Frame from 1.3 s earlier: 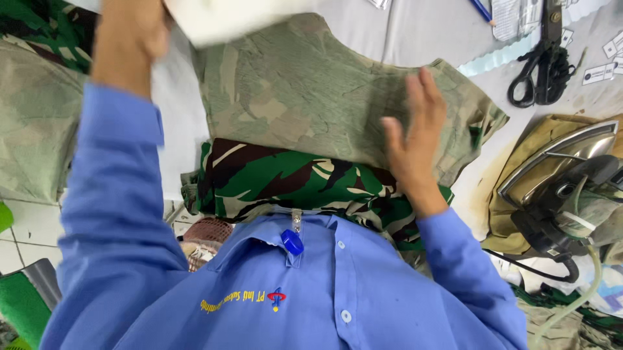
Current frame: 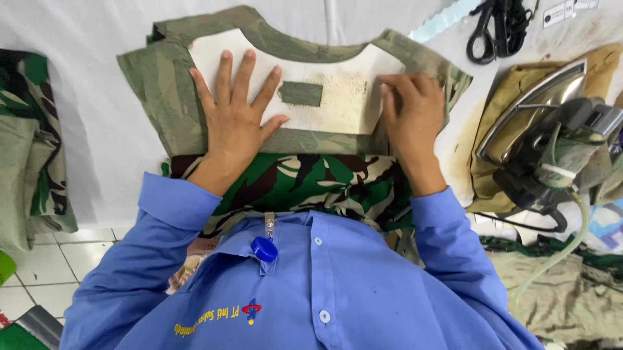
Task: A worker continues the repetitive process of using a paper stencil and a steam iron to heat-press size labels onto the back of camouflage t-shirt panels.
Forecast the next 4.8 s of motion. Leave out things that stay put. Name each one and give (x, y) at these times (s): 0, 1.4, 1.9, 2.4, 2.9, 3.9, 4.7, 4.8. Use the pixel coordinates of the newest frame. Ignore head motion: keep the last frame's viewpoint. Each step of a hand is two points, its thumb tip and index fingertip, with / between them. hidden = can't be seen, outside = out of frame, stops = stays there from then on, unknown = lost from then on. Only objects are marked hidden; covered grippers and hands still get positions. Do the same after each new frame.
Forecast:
white size label: hidden hidden (289, 5) (327, 78) (297, 105) (298, 97) stops
left hand: (288, 119)/(280, 72) (287, 125)/(275, 70) (280, 120)/(272, 75) (279, 121)/(270, 74) (280, 126)/(282, 85) (284, 119)/(285, 91) (266, 115)/(287, 92) (264, 115)/(285, 92)
right hand: (385, 90)/(383, 82) outside (293, 23)/(298, 4) (341, 63)/(335, 65) (314, 129)/(308, 114) (316, 121)/(310, 103) (394, 93)/(438, 72) (551, 102)/(547, 115)

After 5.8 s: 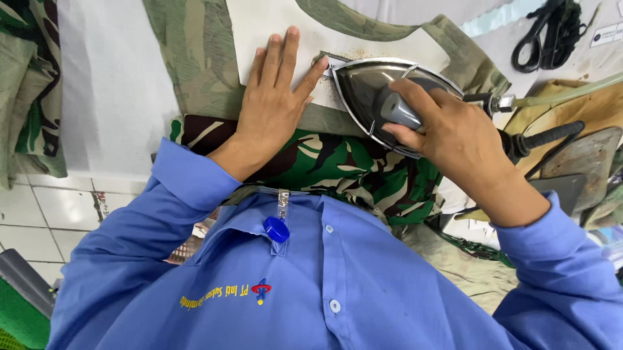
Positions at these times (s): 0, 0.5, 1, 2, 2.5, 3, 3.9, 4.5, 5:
white paper stencil: (329, 54) (329, 54) (343, 63) hidden hidden hidden hidden hidden outside
steam iron: (409, 105) (413, 108) (567, 166) (562, 162) stops
camouflage t-shirt panel: (321, 162) (321, 162) (321, 162) (313, 157) (341, 128) (341, 94) (341, 92) (331, 79) (337, 113)
left hand: (311, 99)/(329, 60) (301, 81)/(299, 34) (247, 14)/(243, 7) (247, 134)/(235, 136) (277, 101)/(268, 106) (244, 41)/(258, 35) outside (248, 17)/outside outside
right hand: (389, 135)/(399, 89) (391, 135)/(393, 96) outside/(606, 165) (362, 202)/(375, 190) (467, 149)/(458, 155) (448, 100)/(451, 99) (399, 247)/(397, 248) (468, 76)/(482, 46) (468, 83)/(470, 67)

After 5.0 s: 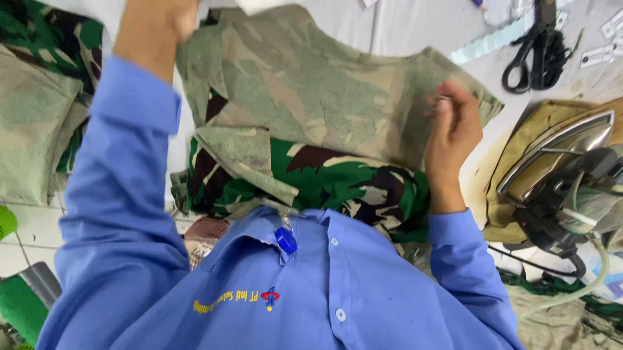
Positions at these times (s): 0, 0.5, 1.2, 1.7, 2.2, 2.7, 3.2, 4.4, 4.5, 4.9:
white paper stencil: (265, 5) (339, 86) stops
steam iron: (565, 183) (565, 183) (565, 183) (565, 183) (565, 183) (565, 183) (565, 183) (565, 183) (563, 178) (561, 170)
white size label: hidden hidden outside (397, 101) (348, 101) (344, 93) (343, 95) (341, 95) stops
left hand: outside/(187, 7) (269, 63)/(250, 45) (318, 116)/(315, 66) (327, 113)/(320, 66) (320, 112)/(324, 69) (301, 103)/(330, 84) (306, 114)/(332, 86) (291, 114)/(330, 92) stops
right hand: (448, 104)/(449, 91) (413, 105)/(419, 113) outside (414, 103)/(412, 104) (360, 104)/(364, 96) (360, 121)/(358, 101) (362, 120)/(353, 103) (517, 125)/(535, 106) unknown

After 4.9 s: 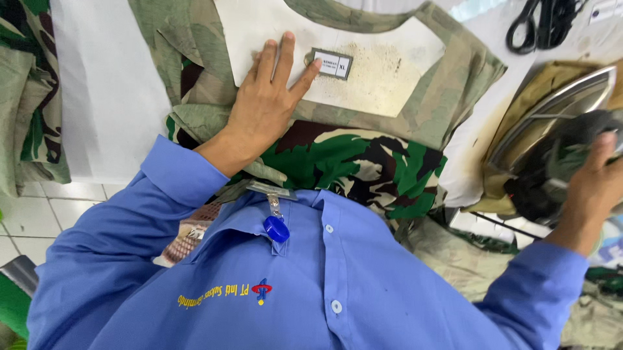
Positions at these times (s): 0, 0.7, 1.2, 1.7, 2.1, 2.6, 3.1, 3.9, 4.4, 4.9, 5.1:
white paper stencil: (329, 55) (329, 55) (327, 60) (307, 37) (282, 8) outside outside outside outside (311, 70) (330, 99)
steam iron: (560, 141) (396, 88) (434, 120) (555, 144) stops
camouflage t-shirt panel: (326, 157) (326, 157) (326, 157) (326, 157) (309, 117) (313, 87) (320, 75) (336, 74) (332, 68) stops
left hand: (278, 91)/(318, 67) (290, 91)/(314, 63) (240, 19)/outside (233, 89)/(199, 63) (166, 14)/(175, 28) outside (332, 234)/(325, 226) (302, 97)/(298, 20) (268, 25)/outside unknown
right hand: (607, 143)/(607, 136) (377, 129)/(395, 91) (447, 130)/(455, 109) (460, 172)/(479, 168) (480, 97)/(457, 96) (467, 64)/(469, 68) (470, 64)/(461, 70) (447, 76)/(451, 67) (483, 60)/(495, 39) (448, 80)/(457, 50) (462, 90)/(435, 71)

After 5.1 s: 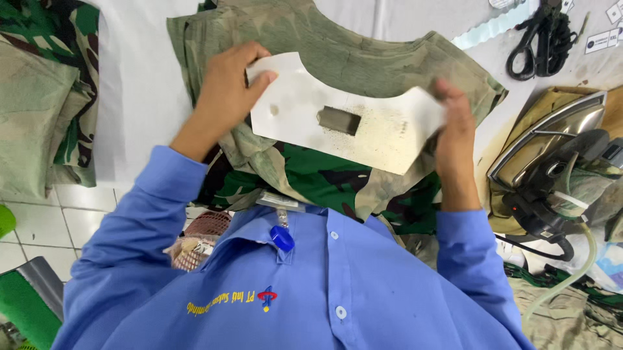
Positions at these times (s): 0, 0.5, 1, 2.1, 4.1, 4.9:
white paper stencil: (341, 114) (347, 74) (340, 74) stops
steam iron: (555, 163) (555, 163) (555, 163) (555, 163) (556, 161) (404, 108)
white size label: hidden hidden hidden (421, 86) (343, 87) (340, 86)
left hand: (273, 72)/(266, 70) (284, 50)/(274, 19) (328, 114)/(331, 63) (326, 113)/(329, 63) (318, 114)/(331, 81) (316, 114)/(323, 77)
right hand: (464, 109)/(438, 91) (429, 83)/(444, 106) (409, 6)/outside (430, 100)/(433, 104) (601, 156)/outside (387, 145)/(404, 107)

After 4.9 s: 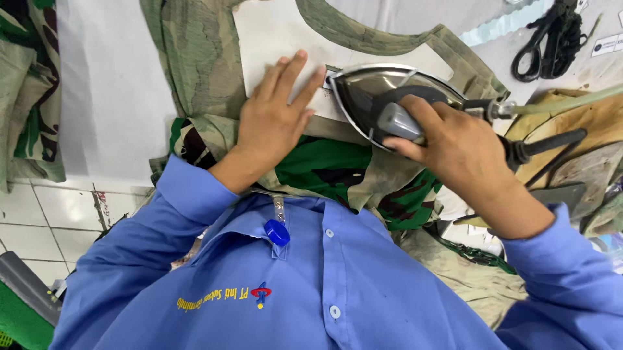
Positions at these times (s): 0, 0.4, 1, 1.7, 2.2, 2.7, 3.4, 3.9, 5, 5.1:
white paper stencil: (336, 60) (339, 74) (341, 46) outside outside outside (340, 75) stops
steam iron: (407, 109) (450, 140) (552, 164) stops
white size label: hidden hidden hidden hidden hidden hidden hidden hidden (463, 30) (436, 69)
camouflage t-shirt panel: (326, 165) (326, 165) (318, 176) (334, 93) (335, 80) (318, 86) (318, 86) (334, 131) stops
left hand: (312, 111)/(321, 73) (257, 42)/outside unknown
right hand: (388, 150)/(408, 111) (465, 149)/(477, 127) (399, 170)/(401, 151) (496, 75)/(506, 68) (493, 76)/(528, 54) (455, 89)/(473, 64) (443, 82)/(449, 82) (442, 80)/(469, 60) (480, 24)/(494, 20) (451, 71)/(464, 73)

